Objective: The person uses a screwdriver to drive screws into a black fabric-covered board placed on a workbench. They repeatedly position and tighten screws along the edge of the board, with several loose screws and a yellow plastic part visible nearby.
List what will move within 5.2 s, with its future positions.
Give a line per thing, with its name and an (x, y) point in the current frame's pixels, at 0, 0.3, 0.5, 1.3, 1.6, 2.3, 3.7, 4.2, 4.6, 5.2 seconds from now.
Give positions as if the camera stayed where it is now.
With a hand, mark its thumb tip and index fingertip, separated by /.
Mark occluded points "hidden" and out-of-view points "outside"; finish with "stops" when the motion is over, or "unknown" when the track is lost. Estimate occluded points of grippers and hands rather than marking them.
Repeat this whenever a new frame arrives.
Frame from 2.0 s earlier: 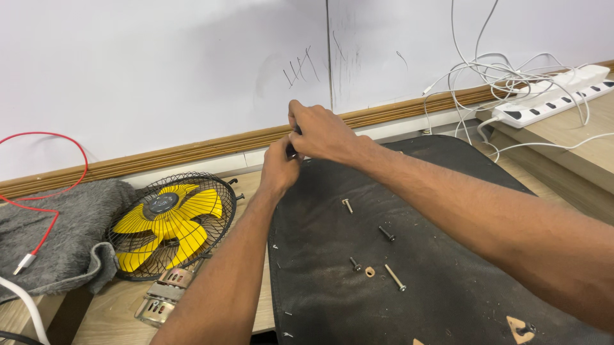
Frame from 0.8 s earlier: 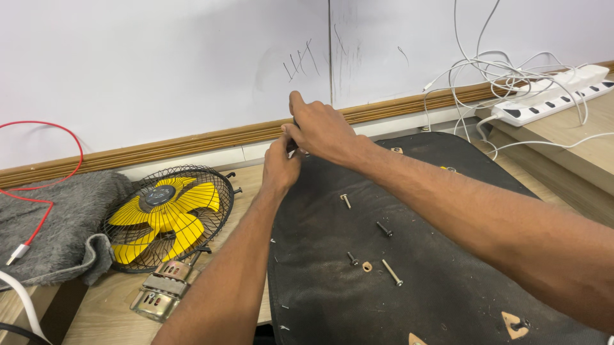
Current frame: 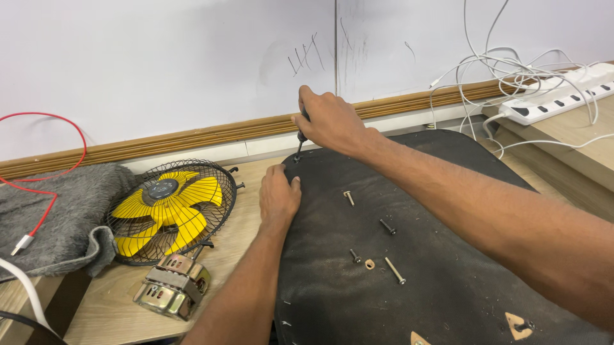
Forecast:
left hand: (295, 179)/(281, 167) (305, 185)/(293, 172) (304, 185)/(293, 172) (302, 185)/(292, 173) (302, 185)/(293, 173) (299, 186)/(291, 174) (299, 186)/(292, 175) (300, 186)/(291, 174) (301, 185)/(295, 165) (298, 159)/(276, 155)
right hand: (296, 118)/(308, 111) (308, 120)/(308, 108) (302, 118)/(314, 108) (306, 126)/(296, 119) (288, 117)/(297, 108) (294, 119)/(306, 113) (296, 120)/(302, 106) (304, 124)/(299, 108) (299, 120)/(305, 107) (286, 116)/(304, 111)

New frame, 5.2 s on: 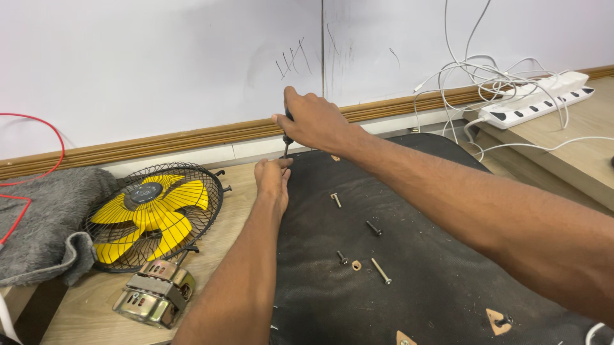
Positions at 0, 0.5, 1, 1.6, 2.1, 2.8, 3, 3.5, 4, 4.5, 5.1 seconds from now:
left hand: (289, 162)/(266, 158) (276, 160)/(279, 160) (263, 153)/(269, 163) (265, 151)/(271, 161) (268, 150)/(271, 158) (275, 144)/(280, 154) (272, 142)/(274, 154) (274, 147)/(274, 155) (275, 148)/(277, 154) (277, 152)/(278, 156) (280, 152)/(283, 155)
right hand: (276, 118)/(294, 113) (290, 126)/(286, 108) (284, 119)/(296, 110) (275, 116)/(294, 114) (278, 126)/(285, 111) (276, 125)/(286, 119) (284, 118)/(284, 113) (285, 113)/(294, 106) (287, 106)/(295, 94) (286, 115)/(288, 107) (296, 124)/(291, 113)

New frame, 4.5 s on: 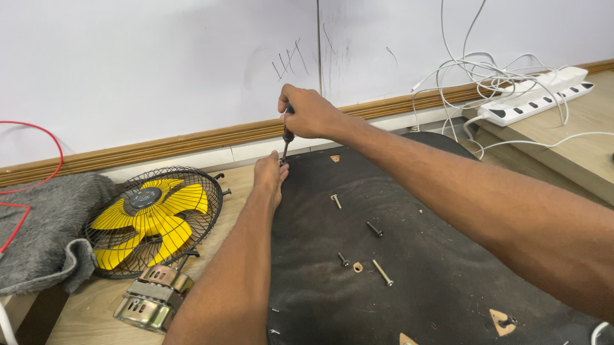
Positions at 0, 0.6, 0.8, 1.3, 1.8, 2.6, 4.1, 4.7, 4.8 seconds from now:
right hand: (282, 117)/(284, 109) (292, 125)/(287, 115) (275, 123)/(286, 112) (291, 124)/(285, 114) (287, 126)/(284, 114) (289, 123)/(283, 106) (275, 122)/(288, 112) (279, 121)/(294, 117) (281, 118)/(292, 111)

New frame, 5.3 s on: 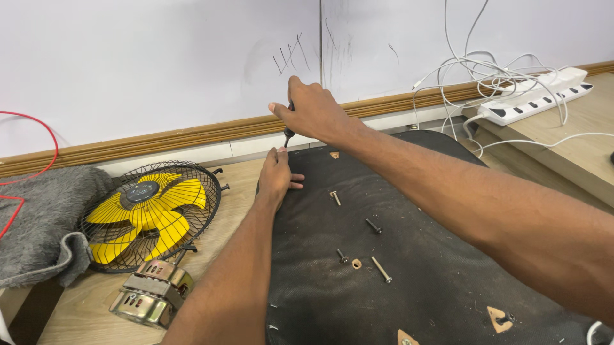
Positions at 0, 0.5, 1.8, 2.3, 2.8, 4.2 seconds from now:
left hand: (280, 150)/(274, 149) (278, 150)/(278, 150) (288, 174)/(271, 149) (286, 176)/(273, 150) (288, 178)/(273, 151) (289, 141)/(283, 137)
right hand: (278, 110)/(296, 106) (289, 118)/(285, 102) (290, 116)/(287, 99) (288, 119)/(282, 106) (288, 112)/(292, 102) (285, 113)/(287, 105)

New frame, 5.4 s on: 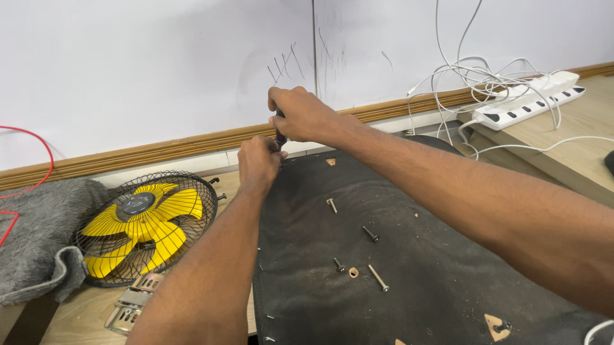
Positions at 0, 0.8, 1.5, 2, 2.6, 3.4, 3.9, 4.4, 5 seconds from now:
black and red screwdriver: (280, 129) (278, 128) (297, 125) (294, 122) (289, 124) (283, 122) (282, 126) stops
left hand: (286, 153)/(278, 151) (287, 152)/(278, 149) (276, 166)/(276, 152) (278, 171)/(275, 159) (280, 173)/(275, 160) (283, 113)/(276, 85) (283, 120)/(273, 104) (277, 97)/(287, 90) (288, 105)/(288, 92)
right hand: (274, 121)/(277, 111) (268, 114)/(271, 102) (296, 113)/(303, 101) (296, 104)/(303, 95) (288, 106)/(294, 95) (280, 96)/(279, 85) (275, 107)/(278, 98) (278, 116)/(285, 95) (279, 125)/(281, 93)

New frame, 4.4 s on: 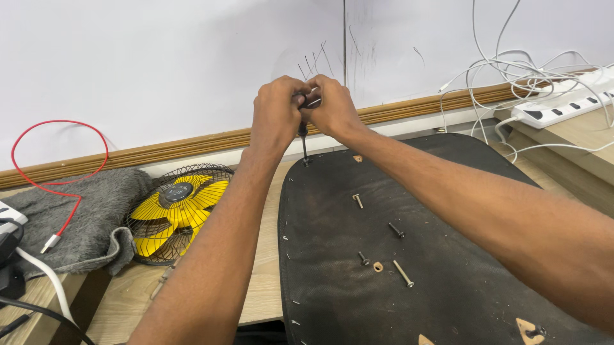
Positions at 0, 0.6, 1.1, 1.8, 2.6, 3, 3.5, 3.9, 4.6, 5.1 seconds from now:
black and red screwdriver: (302, 123) (307, 123) (304, 125) (303, 129) (308, 129) (312, 132) (310, 135) (310, 134) (309, 133) (306, 131)
left hand: (300, 93)/(310, 86) (310, 101)/(311, 88) (308, 104)/(311, 92) (312, 107)/(306, 94) (321, 122)/(309, 105) (320, 120)/(320, 102) (319, 124)/(317, 103) (322, 128)/(307, 116) (313, 113)/(312, 96) (316, 112)/(303, 107)
right hand: (301, 112)/(307, 91) (301, 121)/(304, 89) (303, 123)/(308, 99) (302, 126)/(313, 94) (303, 137)/(311, 106) (305, 139)/(314, 109) (309, 136)/(317, 123) (313, 139)/(317, 135) (308, 128)/(314, 123) (303, 131)/(305, 126)

